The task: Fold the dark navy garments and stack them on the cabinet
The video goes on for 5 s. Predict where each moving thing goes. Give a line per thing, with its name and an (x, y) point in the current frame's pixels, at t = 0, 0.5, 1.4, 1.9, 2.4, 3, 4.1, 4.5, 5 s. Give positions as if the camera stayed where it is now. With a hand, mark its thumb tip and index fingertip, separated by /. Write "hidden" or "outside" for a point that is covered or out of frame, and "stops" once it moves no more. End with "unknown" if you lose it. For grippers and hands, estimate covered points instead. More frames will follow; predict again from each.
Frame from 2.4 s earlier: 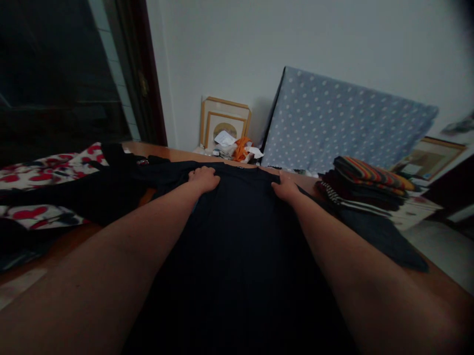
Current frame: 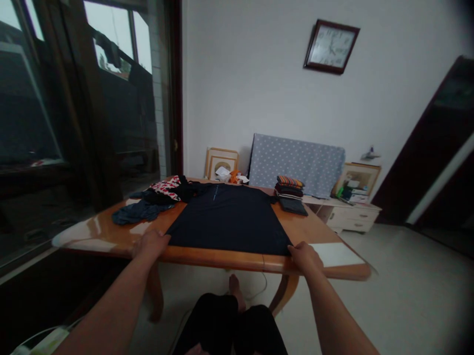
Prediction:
left hand: (168, 235)/(162, 237) (166, 233)/(160, 232) (173, 235)/(170, 230) (194, 244)/(185, 234) (194, 244)/(184, 235) (167, 241)/(162, 243) (201, 219)/(198, 220) (216, 205)/(216, 206) (213, 199)/(210, 198)
right hand: (292, 247)/(297, 252) (298, 247)/(297, 251) (298, 242)/(300, 242) (277, 251)/(285, 245) (280, 256)/(282, 251) (280, 257)/(283, 251) (277, 234)/(276, 233) (256, 211)/(257, 209) (261, 209)/(265, 207)

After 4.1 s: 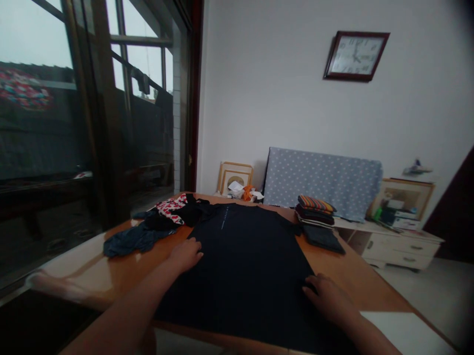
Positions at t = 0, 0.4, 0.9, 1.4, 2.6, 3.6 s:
dark navy T-shirt: (244, 261) (244, 261) (244, 261) (244, 261) (236, 248) (237, 252)
left hand: (203, 255)/(200, 254) (224, 232)/(224, 233) (222, 223)/(219, 221) (222, 224)/(217, 219) (218, 223)/(216, 218) (219, 222)/(215, 224)
right hand: (306, 288)/(304, 283) (275, 246)/(275, 241) (280, 238)/(285, 236) (239, 223)/(242, 221) (201, 206)/(204, 210) (232, 216)/(232, 216)

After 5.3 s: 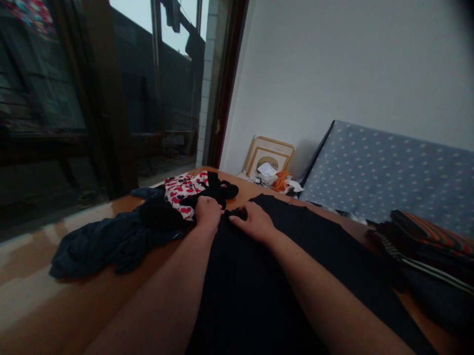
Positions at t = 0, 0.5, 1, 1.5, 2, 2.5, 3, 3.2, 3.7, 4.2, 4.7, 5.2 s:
right hand: (235, 218)/(241, 213) (237, 215)/(236, 218) (269, 199)/(271, 201) (263, 197)/(267, 193) (264, 196)/(267, 193) unknown

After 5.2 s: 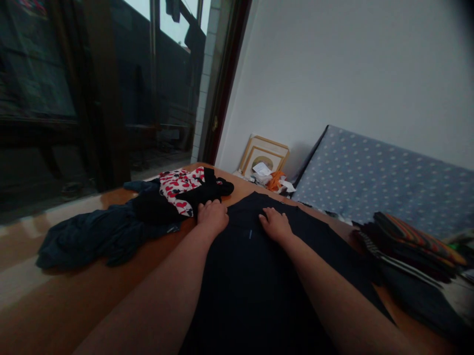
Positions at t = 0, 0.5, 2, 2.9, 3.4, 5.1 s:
dark navy T-shirt: (265, 274) (260, 281) (270, 292) (270, 292) (270, 292) (261, 282)
left hand: (224, 214)/(226, 215) (214, 182)/(217, 186) (144, 194)/(154, 197) (192, 235)/(197, 237) (311, 271)/(303, 274) (328, 297)/(323, 291)
right hand: (259, 218)/(261, 212) (238, 227)/(236, 219) unknown

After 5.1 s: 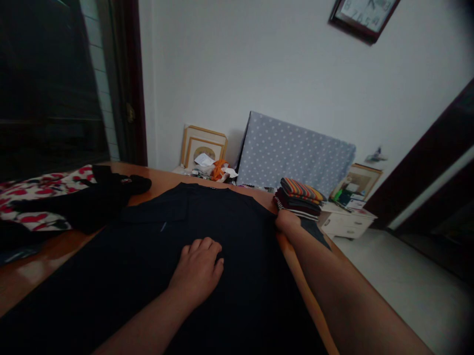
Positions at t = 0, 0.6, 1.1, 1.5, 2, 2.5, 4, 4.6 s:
dark navy T-shirt: (199, 271) (199, 273) (199, 274) (201, 276) (202, 275) (205, 277) (190, 283) (187, 269)
left hand: (221, 260)/(222, 257) (221, 260)/(223, 256) (221, 260)/(223, 256) (221, 261)/(223, 256) (222, 260)/(222, 257) (221, 261)/(222, 256) (227, 265)/(219, 264) (271, 236)/(277, 222)
right hand: (278, 219)/(279, 218) (276, 211)/(276, 208) (268, 208)/(266, 205) (265, 218)/(264, 214) (256, 213)/(257, 214) (255, 200)/(254, 203) (271, 246)/(269, 245) (276, 238)/(271, 242)

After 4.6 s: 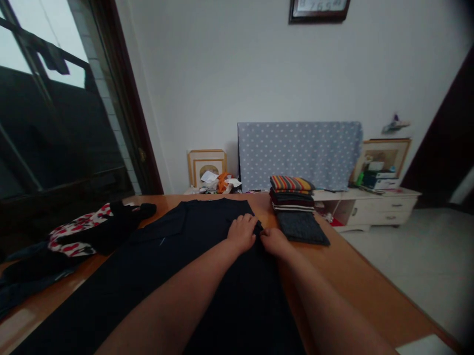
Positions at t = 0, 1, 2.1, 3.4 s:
left hand: (255, 236)/(259, 221) (235, 220)/(237, 219) (236, 222)/(239, 217) (231, 222)/(233, 218)
right hand: (262, 237)/(259, 241) (265, 236)/(263, 232) (268, 231)/(267, 230) (261, 236)/(258, 227)

